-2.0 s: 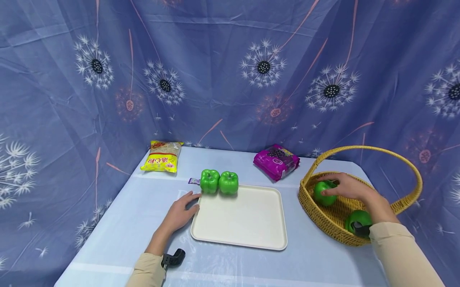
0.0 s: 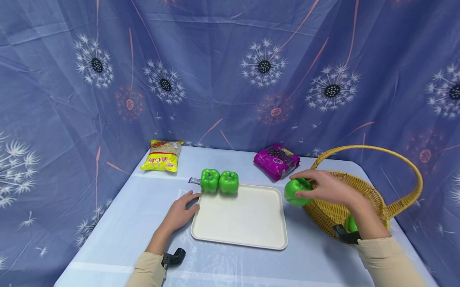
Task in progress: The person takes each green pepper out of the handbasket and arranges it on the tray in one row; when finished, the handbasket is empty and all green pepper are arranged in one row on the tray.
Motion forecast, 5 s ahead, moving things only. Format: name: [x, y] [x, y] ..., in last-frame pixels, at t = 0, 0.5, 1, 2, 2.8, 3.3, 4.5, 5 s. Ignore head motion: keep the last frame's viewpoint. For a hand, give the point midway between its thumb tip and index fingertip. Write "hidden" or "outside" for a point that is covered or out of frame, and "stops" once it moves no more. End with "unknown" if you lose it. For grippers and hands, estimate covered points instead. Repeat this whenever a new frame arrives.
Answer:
green bell pepper: [298, 191] [281, 189] [269, 186] [253, 183] [249, 183] stops
right hand: [295, 189] [278, 186] [264, 184] [251, 180] [246, 181] [248, 181] [291, 183] [322, 188]

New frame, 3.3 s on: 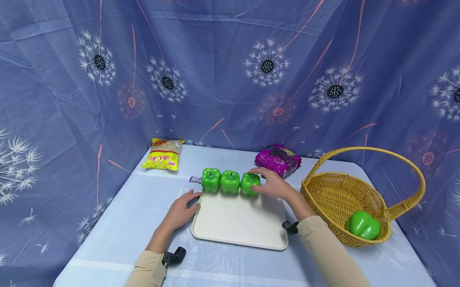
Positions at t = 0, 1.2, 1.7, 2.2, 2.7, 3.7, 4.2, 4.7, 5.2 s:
green bell pepper: [364, 226] [364, 226] [364, 226] [364, 226] [364, 226] [367, 227] [368, 226] [367, 227] [352, 213]
right hand: [250, 181] [293, 184] [324, 189] [341, 204] [350, 217] [354, 223] [356, 224] [359, 226] [348, 209]

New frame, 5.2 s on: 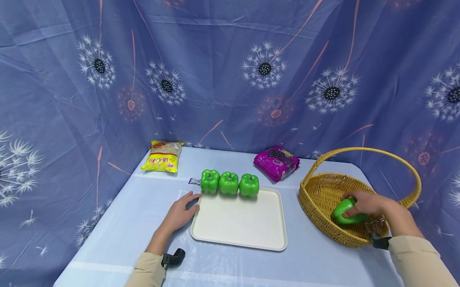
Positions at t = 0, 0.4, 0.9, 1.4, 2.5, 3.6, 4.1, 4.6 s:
green bell pepper: [349, 212] [337, 196] [337, 196] [337, 197] [338, 190] [332, 187] stops
right hand: [346, 209] [340, 189] [338, 193] [344, 197] [337, 184] stops

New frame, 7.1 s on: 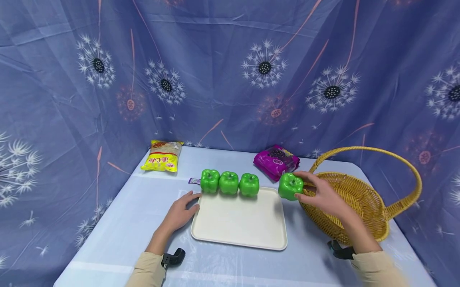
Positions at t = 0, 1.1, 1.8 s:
green bell pepper: [291, 187] [271, 187] [269, 187]
right hand: [296, 186] [276, 184] [273, 184]

